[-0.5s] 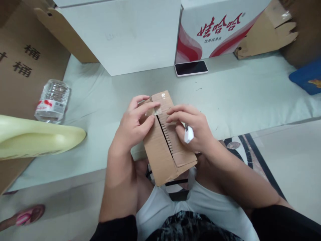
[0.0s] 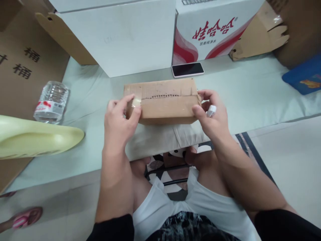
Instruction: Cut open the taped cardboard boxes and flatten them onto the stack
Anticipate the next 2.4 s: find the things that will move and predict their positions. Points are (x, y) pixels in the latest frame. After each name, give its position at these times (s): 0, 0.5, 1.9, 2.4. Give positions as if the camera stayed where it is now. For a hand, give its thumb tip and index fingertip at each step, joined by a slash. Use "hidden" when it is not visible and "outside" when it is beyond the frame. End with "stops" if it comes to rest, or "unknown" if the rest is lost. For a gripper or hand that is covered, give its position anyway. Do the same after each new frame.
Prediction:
small brown cardboard box: (161, 101) (163, 106) (174, 114) (175, 114)
white utility knife: (211, 111) (208, 99) hidden (223, 171)
left hand: (138, 106)/(134, 97) (139, 113)/(137, 99) (165, 140)/(173, 131) (166, 139)/(175, 132)
right hand: (190, 105)/(195, 95) (192, 97)/(195, 86) unknown

